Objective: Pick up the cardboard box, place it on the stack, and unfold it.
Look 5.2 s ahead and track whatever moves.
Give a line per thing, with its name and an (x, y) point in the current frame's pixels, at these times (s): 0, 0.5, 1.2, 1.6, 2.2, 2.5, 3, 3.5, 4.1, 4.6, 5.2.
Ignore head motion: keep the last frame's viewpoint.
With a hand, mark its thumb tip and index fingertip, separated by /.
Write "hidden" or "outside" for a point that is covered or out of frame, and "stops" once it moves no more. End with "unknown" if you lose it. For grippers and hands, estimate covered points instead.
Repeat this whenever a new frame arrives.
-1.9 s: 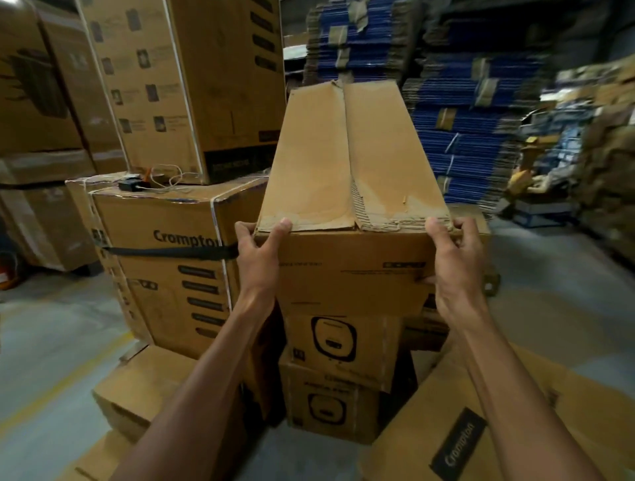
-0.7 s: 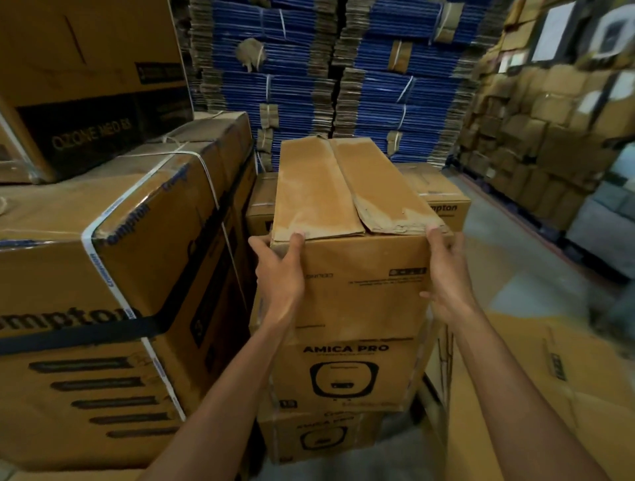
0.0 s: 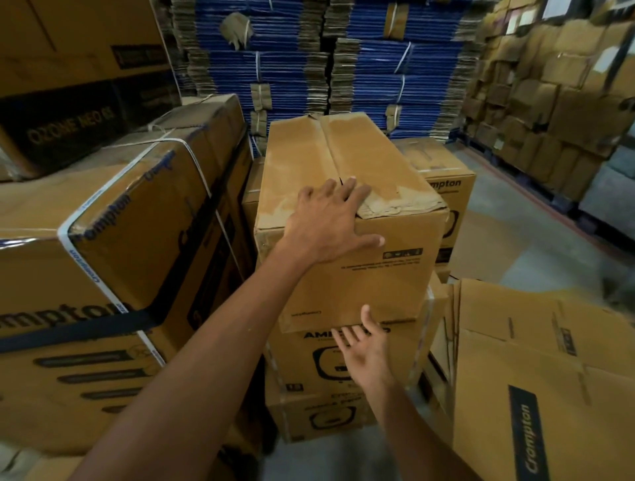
Crompton ceiling fan cardboard box with torn flaps: (345, 223) (372, 210) (362, 187) (342, 216) (352, 213) (349, 217) (349, 222) (352, 221) (356, 225) (351, 221) (355, 218)
left hand: (384, 236)/(367, 185) (396, 221)/(392, 151) (363, 245)/(332, 225) (364, 293)/(370, 300) (353, 215)/(354, 227) (351, 187)/(352, 182) (343, 189)/(334, 183) (365, 189)/(340, 175) (407, 192)/(375, 165) (413, 177)/(393, 101) (465, 272)/(413, 261)
right hand: (357, 305)/(367, 318) (388, 280)/(430, 287) (395, 170)/(417, 82) (337, 229)/(310, 176) (357, 250)/(365, 199) (353, 230)/(362, 205) (353, 199)/(351, 185) (363, 177)/(369, 168) (387, 138)/(372, 149) (423, 95)/(402, 119) (393, 249)/(370, 204)

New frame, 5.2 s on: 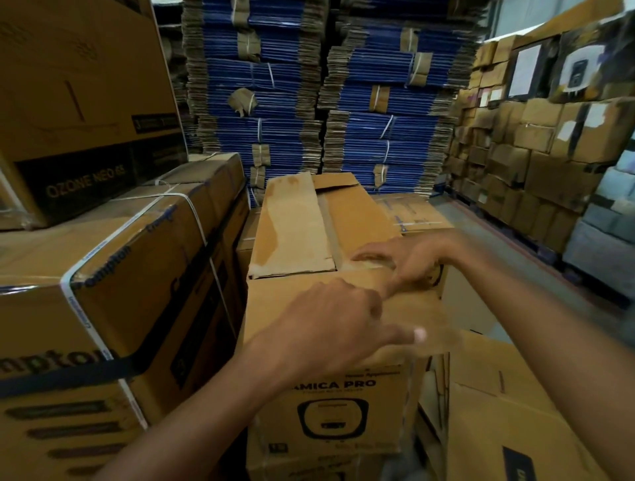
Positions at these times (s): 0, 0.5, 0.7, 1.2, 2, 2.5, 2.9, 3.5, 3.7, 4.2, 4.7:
Crompton ceiling fan cardboard box with torn flaps: (332, 273) (334, 273) (336, 270) (335, 280) (358, 265) (378, 266) (384, 265) (394, 269) (391, 271) (377, 257) (363, 268)
left hand: (420, 325)/(382, 313) (351, 261)/(337, 259) (283, 205)/(288, 193) (262, 305)/(297, 261) (302, 269)/(301, 255) (345, 271)/(320, 274) (262, 213)/(242, 198) (260, 247)/(241, 243) (253, 247)/(242, 244) stops
right hand: (366, 301)/(349, 258) (359, 300)/(349, 258) (370, 291)/(359, 257) (380, 294)/(366, 264) (449, 282)/(444, 259) (353, 285)/(355, 263) (352, 288)/(357, 267) (339, 260)/(357, 276) (350, 251)/(359, 254) (353, 200)/(354, 163) (344, 223)/(344, 199)

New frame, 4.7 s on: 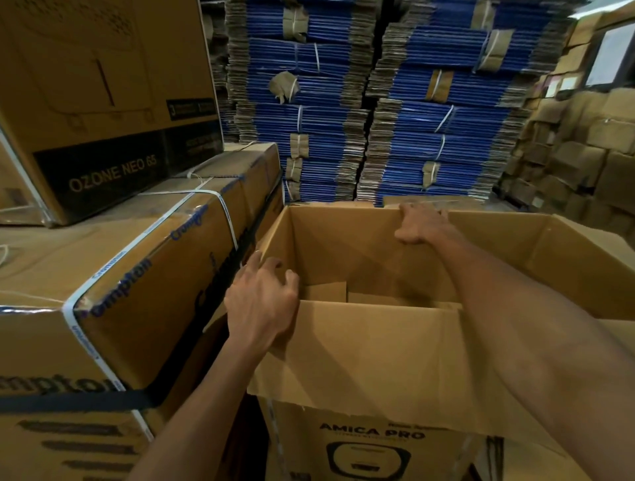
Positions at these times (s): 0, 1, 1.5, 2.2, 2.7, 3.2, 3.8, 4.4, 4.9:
Crompton ceiling fan cardboard box with torn flaps: (427, 303) (451, 328) (443, 312) (433, 292) (436, 294) (439, 295) (441, 298) (454, 334) (437, 326)
left hand: (293, 267)/(281, 262) (283, 310)/(261, 280) unknown
right hand: (400, 239)/(400, 208) (538, 339)/(534, 310) unknown

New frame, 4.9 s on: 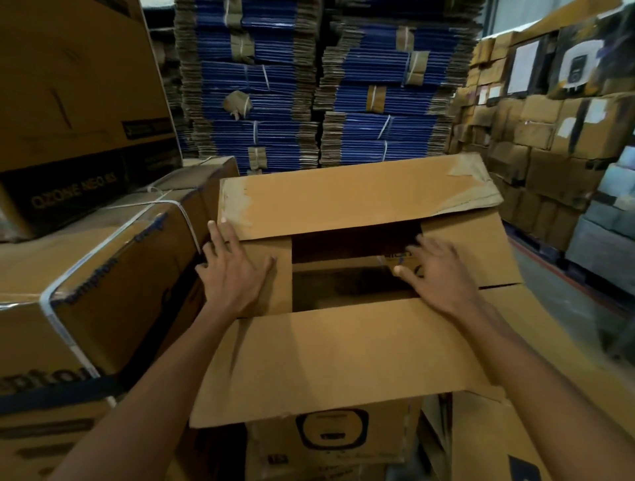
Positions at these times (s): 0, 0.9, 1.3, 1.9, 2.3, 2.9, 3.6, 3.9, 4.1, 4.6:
Crompton ceiling fan cardboard box with torn flaps: (362, 288) (362, 260) (361, 258) (347, 242) (348, 244) (341, 254) (354, 245) (363, 234) (361, 224) (355, 243)
left hand: (274, 251)/(222, 219) (289, 170)/(265, 141) (304, 221)/(268, 169) (209, 236)/(195, 208) (203, 254)/(199, 267) (216, 259)/(216, 287) (239, 250)/(240, 273) (264, 243)/(266, 258) (281, 245)/(283, 255) (294, 251)/(299, 272)
right hand: (397, 265)/(408, 245) (353, 322)/(365, 313) (352, 312)/(366, 305) (347, 288)/(363, 281) (345, 289)/(361, 280) (432, 231)/(450, 220) (429, 242)/(438, 230) (357, 302)/(358, 341) (373, 313)/(373, 314) (383, 197)/(386, 206)

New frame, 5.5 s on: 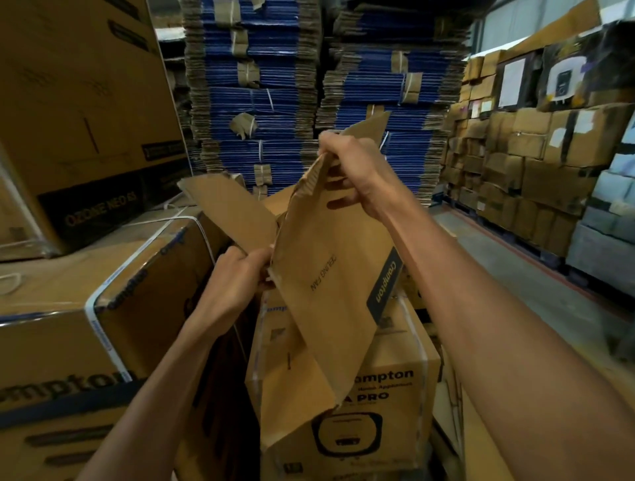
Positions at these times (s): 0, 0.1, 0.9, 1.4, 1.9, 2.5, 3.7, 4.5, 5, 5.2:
Crompton ceiling fan cardboard box with torn flaps: (322, 273) (317, 270) (322, 275) (351, 288) (536, 325) outside outside outside stops
left hand: (275, 241)/(287, 259) (271, 236)/(293, 253) (246, 261)/(249, 253) (277, 292)/(280, 284) (497, 342)/(486, 327) outside outside outside outside outside
right hand: (316, 147)/(317, 165) (304, 144)/(304, 164) (296, 275)/(297, 282) (437, 303)/(426, 303) outside outside outside outside outside outside

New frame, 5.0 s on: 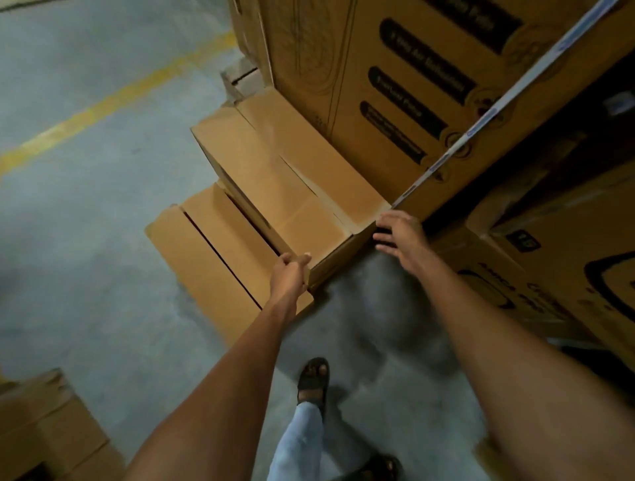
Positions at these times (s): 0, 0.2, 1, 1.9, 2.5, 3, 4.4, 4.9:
Crompton ceiling fan cardboard box: (293, 183) (289, 182) (279, 175) hidden hidden hidden hidden hidden
left hand: (309, 256)/(297, 256) (311, 253)/(288, 256) (244, 203)/(227, 218) unknown
right hand: (379, 221)/(378, 216) (368, 206)/(382, 204) (339, 145)/(364, 140) unknown

